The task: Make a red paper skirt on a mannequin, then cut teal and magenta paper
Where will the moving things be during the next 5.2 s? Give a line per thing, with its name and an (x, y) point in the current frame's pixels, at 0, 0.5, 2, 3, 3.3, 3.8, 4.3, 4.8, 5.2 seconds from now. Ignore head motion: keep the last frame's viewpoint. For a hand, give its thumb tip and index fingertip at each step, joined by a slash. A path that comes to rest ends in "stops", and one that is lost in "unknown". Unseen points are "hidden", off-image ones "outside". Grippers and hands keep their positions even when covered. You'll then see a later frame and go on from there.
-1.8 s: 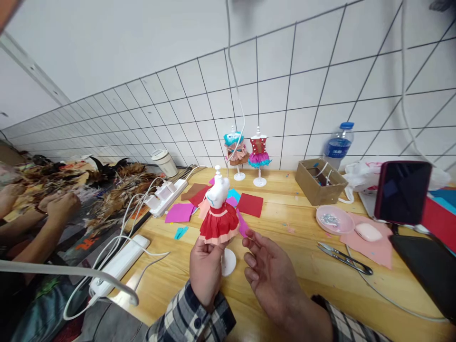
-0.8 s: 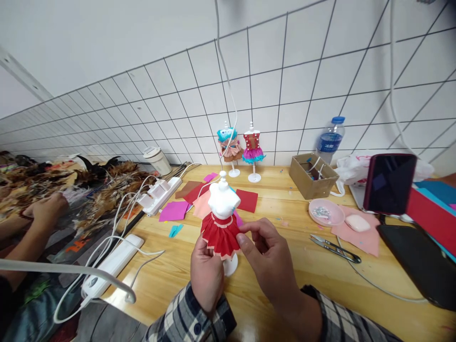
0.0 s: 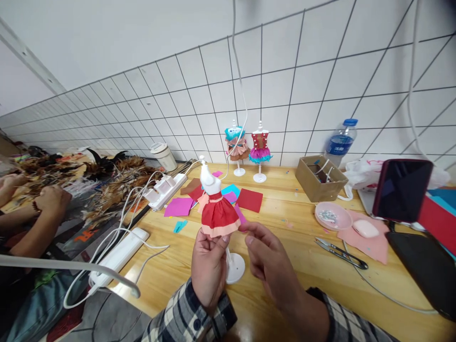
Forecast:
white mannequin with red paper skirt: (218, 211) (231, 213) (237, 175) (281, 164) (282, 165) (279, 166) stops
red paper square: (250, 199) (250, 199) (250, 199) (250, 199) (250, 199) (250, 199) (250, 204) (245, 211) (244, 211)
left hand: (229, 234)/(217, 225) (233, 237)/(219, 218) (245, 189)/(235, 190) (276, 177)/(269, 175) (279, 179)/(276, 175) (275, 185)/(271, 177) (247, 225)/(253, 215) stops
right hand: (246, 237)/(243, 233) (246, 243)/(246, 240) (278, 256)/(271, 254) (277, 246)/(270, 244) (277, 245)/(270, 243) (279, 245)/(270, 243) (281, 243)/(274, 242) (279, 245)/(272, 244) (286, 236)/(280, 234)

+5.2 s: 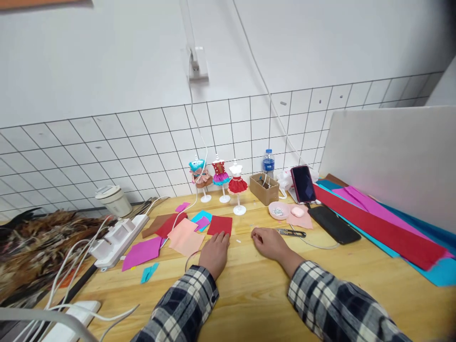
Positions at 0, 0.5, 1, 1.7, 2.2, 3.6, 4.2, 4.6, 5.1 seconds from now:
long folded teal paper: (202, 219) (202, 219) (202, 219) (202, 219) (202, 219) (202, 219) (202, 219) (201, 218) (215, 219)
red paper square: (220, 225) (224, 230) (225, 218) (203, 220) stops
left hand: (227, 243)/(230, 235) (223, 248)/(231, 244) (227, 245)/(229, 241) (204, 245)/(199, 237) (188, 254)/(188, 258) (197, 265)/(194, 255) (184, 243)/(181, 243) (203, 255)/(206, 247) (194, 245)/(192, 247)
right hand: (258, 237)/(253, 239) (256, 240)/(253, 242) (257, 259)/(253, 263) (264, 252)/(258, 254) (241, 255)/(235, 249) (218, 242)/(209, 244) (217, 248)/(208, 248) (218, 224)/(208, 216) (217, 222)/(219, 224)

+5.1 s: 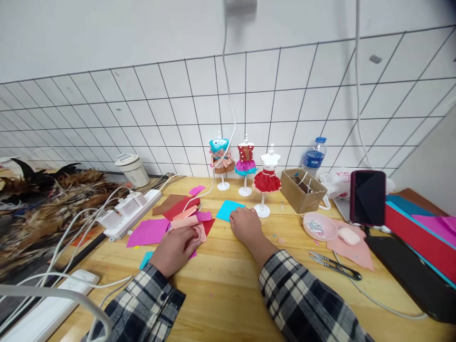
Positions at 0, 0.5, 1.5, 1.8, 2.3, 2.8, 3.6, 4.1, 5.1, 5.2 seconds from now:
long folded teal paper: (229, 211) (229, 218) (254, 256) (257, 256) (255, 277) (270, 297) (272, 293) (263, 296) (238, 299) (238, 301)
black-handled thread snips: (336, 266) (336, 266) (336, 266) (336, 266) (336, 266) (336, 266) (336, 266) (336, 266) (324, 261) (326, 256)
left hand: (200, 241)/(198, 240) (197, 240)/(195, 242) (250, 254)/(247, 252) (248, 253)/(251, 247) (230, 264)/(256, 243) (252, 309)/(261, 303) (256, 334)/(273, 316) (250, 320)/(252, 331) (241, 273)/(246, 274) (240, 275)/(246, 267)
right hand: (231, 218)/(232, 220) (236, 230)/(235, 234) (285, 269)/(265, 253) (271, 267)/(266, 271) (275, 277)/(267, 280) (293, 276)/(274, 270) (305, 251)/(298, 250) (300, 246)/(297, 247) (330, 263)/(334, 265) (323, 258)/(329, 262)

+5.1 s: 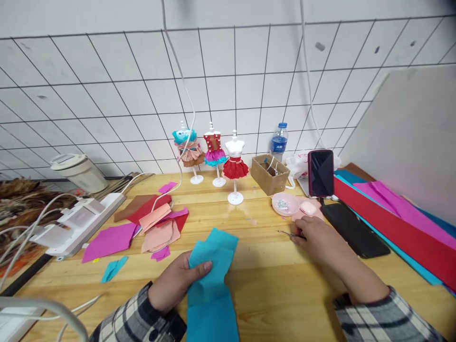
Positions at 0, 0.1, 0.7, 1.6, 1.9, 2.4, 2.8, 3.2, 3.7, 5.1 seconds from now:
long folded teal paper: (212, 287) (212, 289) (212, 294) (222, 300) (209, 279) (214, 282) (215, 284) (214, 293) stops
black-handled thread snips: (289, 235) (289, 230) (247, 272) (272, 235) (276, 241) (233, 277) (234, 279) (234, 279) (235, 277) (234, 282)
left hand: (212, 263)/(220, 262) (211, 264)/(219, 256) (203, 301)/(228, 273) (214, 310)/(222, 319) (213, 267)/(218, 265) (219, 264)/(223, 258) (221, 267)/(223, 263) (223, 269)/(222, 266) (221, 265)/(223, 258) (227, 273)/(226, 266)
right hand: (294, 235)/(297, 236) (288, 232)/(293, 235) (246, 249)/(250, 260) (257, 248)/(268, 235) (270, 226)/(269, 242) (243, 265)/(245, 289) (240, 266)/(245, 288) (238, 268)/(245, 288) (241, 266)/(246, 287) (239, 271)/(249, 291)

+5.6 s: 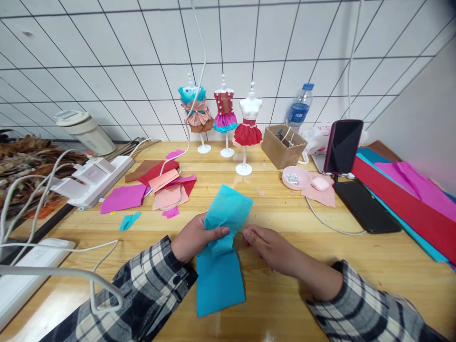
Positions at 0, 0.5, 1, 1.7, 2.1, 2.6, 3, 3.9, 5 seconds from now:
long folded teal paper: (222, 249) (223, 248) (222, 251) (223, 251) (224, 250) (224, 251) (225, 252) (215, 246) (237, 240)
black-handled thread snips: (242, 233) (242, 233) (240, 234) (241, 233) (240, 234) (239, 234) (239, 234) (261, 217) (309, 192)
left hand: (233, 231)/(232, 226) (234, 235)/(231, 231) (235, 239)/(234, 235) (235, 233)/(232, 233) (236, 236)/(233, 230) (237, 239)/(235, 230) (237, 238)/(236, 231) (212, 232)/(208, 232) (233, 254)/(233, 250)
right hand: (244, 229)/(251, 247) (242, 228)/(248, 248) (241, 230)/(248, 248) (242, 232)/(252, 248) (243, 232)/(248, 248) (241, 233)/(247, 249) (240, 233)/(247, 250) (250, 221)/(258, 235) (284, 194)/(299, 199)

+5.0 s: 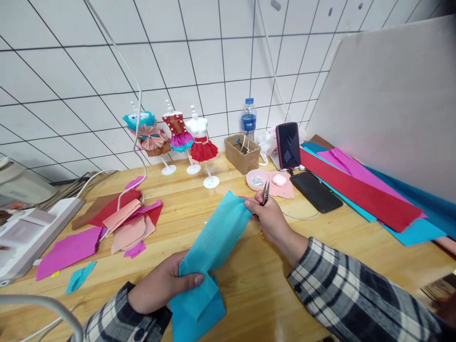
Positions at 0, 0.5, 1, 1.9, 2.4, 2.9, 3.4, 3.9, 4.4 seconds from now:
long folded teal paper: (207, 261) (209, 260) (194, 270) (199, 275) (199, 275) (199, 277) stops
black-handled thread snips: (265, 194) (266, 195) (223, 248) (213, 253) (212, 253) (210, 253) (209, 254) (209, 253) (207, 257)
left hand: (205, 279)/(208, 272) (206, 275)/(209, 272) (195, 248)/(201, 242) (207, 257)/(209, 248) (206, 258)/(209, 248) (207, 259)/(209, 246) (208, 260)/(212, 248) (200, 259)/(207, 243) (204, 267)/(212, 249)
right hand: (244, 202)/(260, 202) (245, 200)/(262, 202) (222, 235)/(225, 250) (213, 249)/(220, 260) (213, 251)/(220, 258) (213, 251)/(217, 259) (210, 253)/(211, 254) (211, 251)/(213, 256) (207, 257)/(210, 259)

